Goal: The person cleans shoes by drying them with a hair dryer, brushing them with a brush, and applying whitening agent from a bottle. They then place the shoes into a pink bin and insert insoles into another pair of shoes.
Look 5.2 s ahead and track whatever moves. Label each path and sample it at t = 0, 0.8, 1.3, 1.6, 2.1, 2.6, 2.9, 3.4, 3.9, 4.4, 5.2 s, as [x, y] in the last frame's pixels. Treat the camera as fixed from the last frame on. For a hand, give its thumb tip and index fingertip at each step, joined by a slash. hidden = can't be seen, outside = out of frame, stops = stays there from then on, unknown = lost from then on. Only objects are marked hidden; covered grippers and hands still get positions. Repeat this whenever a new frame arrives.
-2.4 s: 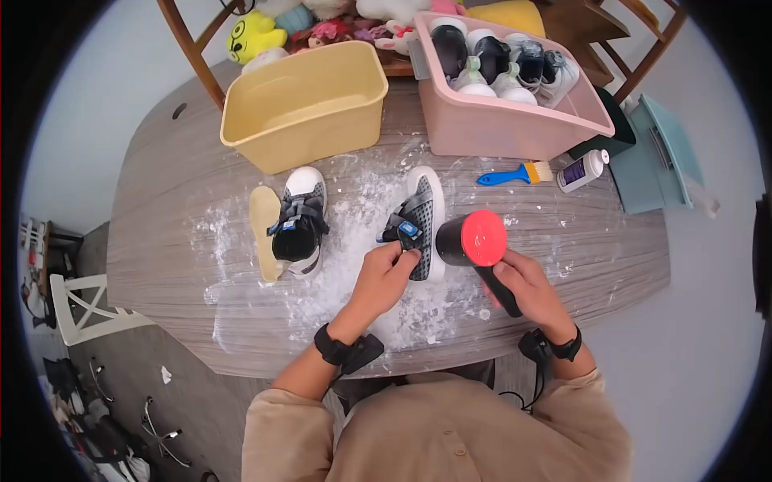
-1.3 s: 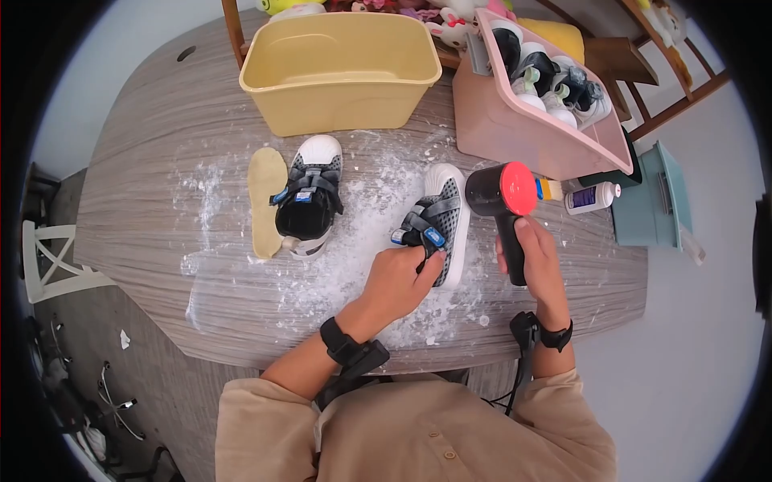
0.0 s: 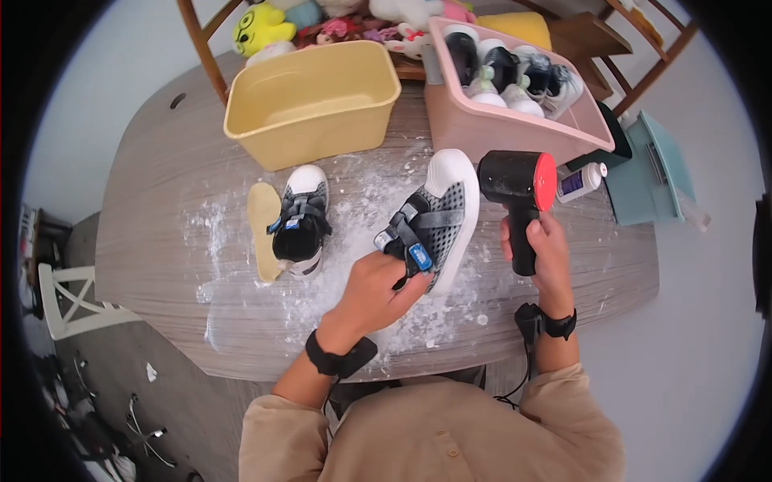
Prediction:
black and red hair dryer: [519, 190] [522, 246] [486, 270] [485, 258] [470, 256] [459, 264] [457, 265] [453, 264] [452, 264] [449, 249] [452, 245]
black and gray sneaker with white toe: [434, 223] [421, 268] [414, 285] [415, 288] [417, 292] [409, 292] [406, 291] [405, 291] [406, 290] [404, 292] [396, 287]
left hand: [426, 281]/[405, 286] [399, 322]/[387, 306] [424, 302]/[411, 266] [428, 309]/[410, 270] [412, 323]/[418, 277] [406, 320]/[405, 281] [404, 322]/[402, 287] [401, 321]/[400, 288] [402, 320]/[401, 288] [402, 321]/[400, 288] [402, 322]/[410, 290]
right hand: [533, 218]/[508, 213] [536, 258]/[513, 273] [498, 286]/[481, 290] [494, 289]/[496, 260] [484, 288]/[485, 265] [471, 295]/[476, 274] [466, 298]/[474, 276] [460, 300]/[473, 276] [460, 298]/[473, 274] [460, 283]/[472, 255] [470, 275]/[476, 244]

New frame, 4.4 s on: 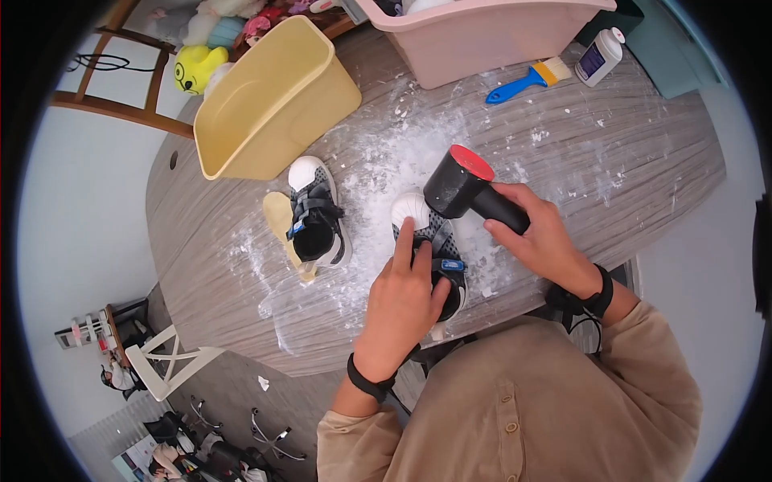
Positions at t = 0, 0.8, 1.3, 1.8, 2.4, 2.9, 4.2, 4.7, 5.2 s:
black and red hair dryer: [466, 188] [471, 180] [464, 199] [463, 185] [458, 183] [457, 183] [461, 186] [458, 193] [458, 202]
right hand: [491, 224]/[495, 186] [502, 209]/[499, 170] [489, 209]/[481, 212] [490, 190]/[483, 203] [485, 184]/[482, 202] [484, 182]/[484, 204] [489, 189]/[486, 208] [485, 197]/[485, 213] [481, 210]/[475, 209]

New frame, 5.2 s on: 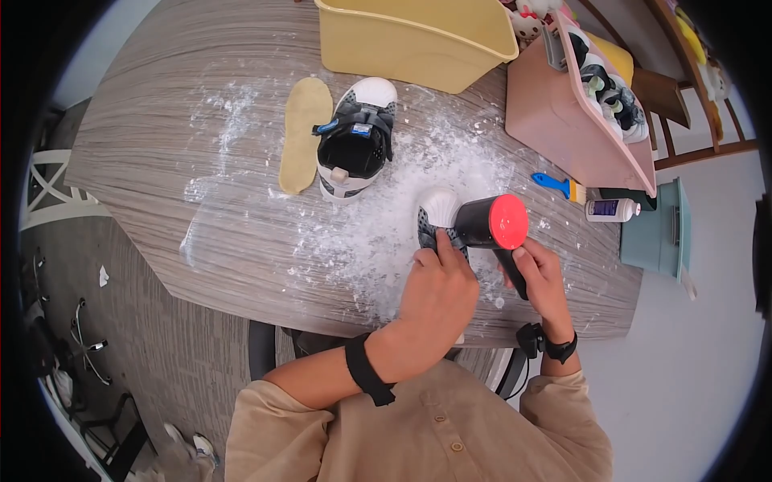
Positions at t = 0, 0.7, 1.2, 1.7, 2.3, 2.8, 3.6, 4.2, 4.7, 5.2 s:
black and red hair dryer: [496, 229] [492, 233] [490, 235] [489, 233] [498, 217] [501, 208] [499, 198] stops
right hand: [517, 247]/[500, 243] [510, 254]/[500, 240] [508, 255]/[500, 239] [508, 252]/[501, 236] [518, 237]/[507, 226] [525, 224]/[509, 234] [525, 211]/[510, 228] [526, 212]/[515, 232] [524, 208]/[513, 230] [523, 205]/[514, 228]

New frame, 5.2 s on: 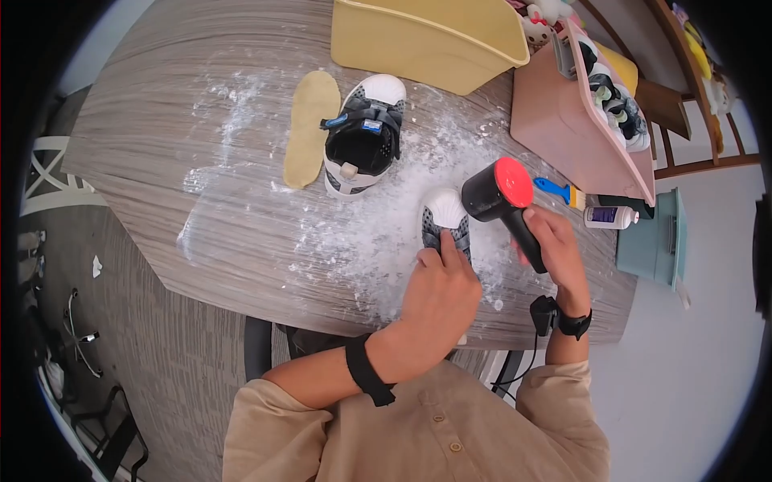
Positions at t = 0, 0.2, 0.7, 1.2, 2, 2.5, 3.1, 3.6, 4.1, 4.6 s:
black and red hair dryer: [502, 198] [500, 193] [500, 206] [495, 217] [491, 226] [494, 224] [490, 232] [486, 233] [486, 223] [492, 211]
right hand: [528, 209]/[518, 231] [528, 206]/[518, 228] [524, 222]/[510, 227] [512, 244]/[509, 223] [510, 251]/[509, 227] [512, 251]/[508, 227] [512, 254]/[509, 229] [507, 256]/[505, 230] [508, 248]/[506, 225] [511, 237]/[508, 220]

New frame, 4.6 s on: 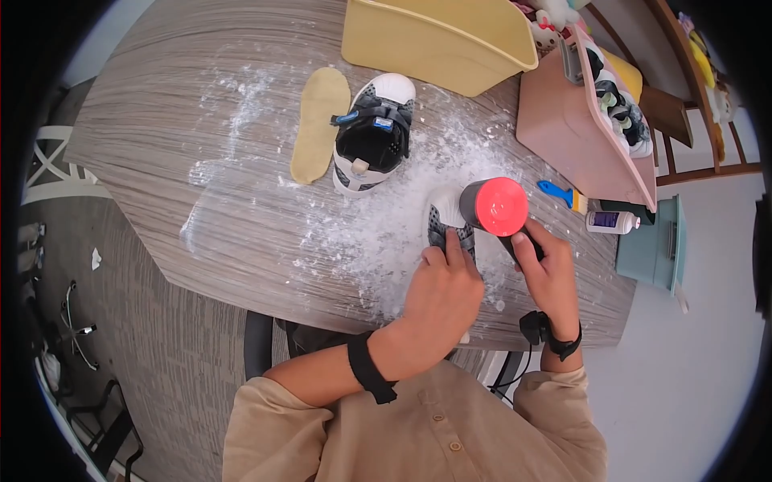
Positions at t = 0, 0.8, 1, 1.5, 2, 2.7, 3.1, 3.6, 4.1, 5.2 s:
black and red hair dryer: [498, 212] [504, 194] [504, 194] [502, 185] [498, 181] [501, 186] [500, 194] [493, 222] [491, 229] [500, 224]
right hand: [516, 238]/[513, 221] [529, 208]/[513, 214] [530, 207]/[514, 216] [527, 196]/[516, 214] [526, 187]/[517, 210] [528, 198]/[516, 213] [525, 214]/[512, 212] [516, 245]/[511, 222] [515, 252]/[511, 226] [521, 251]/[517, 226]

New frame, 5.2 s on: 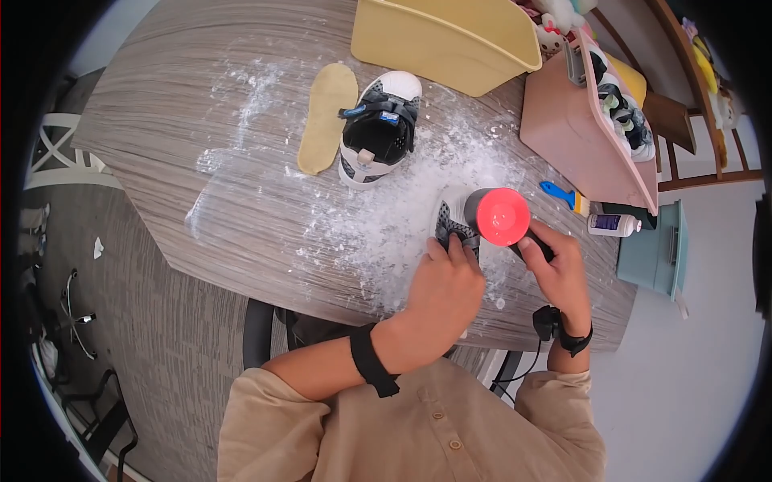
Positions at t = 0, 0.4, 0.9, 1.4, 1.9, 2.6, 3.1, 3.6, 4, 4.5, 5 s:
black and red hair dryer: [502, 219] [497, 225] [497, 214] [499, 207] [501, 179] [495, 165] [491, 162] [497, 166] [502, 170] [506, 192] [496, 225]
right hand: [522, 246]/[519, 222] [520, 249]/[517, 225] [517, 240]/[517, 217] [520, 230]/[519, 212] [526, 193]/[516, 199] [523, 163]/[527, 194] [519, 160]/[520, 190] [524, 167]/[526, 194] [528, 178]/[529, 205] [529, 210]/[520, 203] [519, 245]/[517, 219]

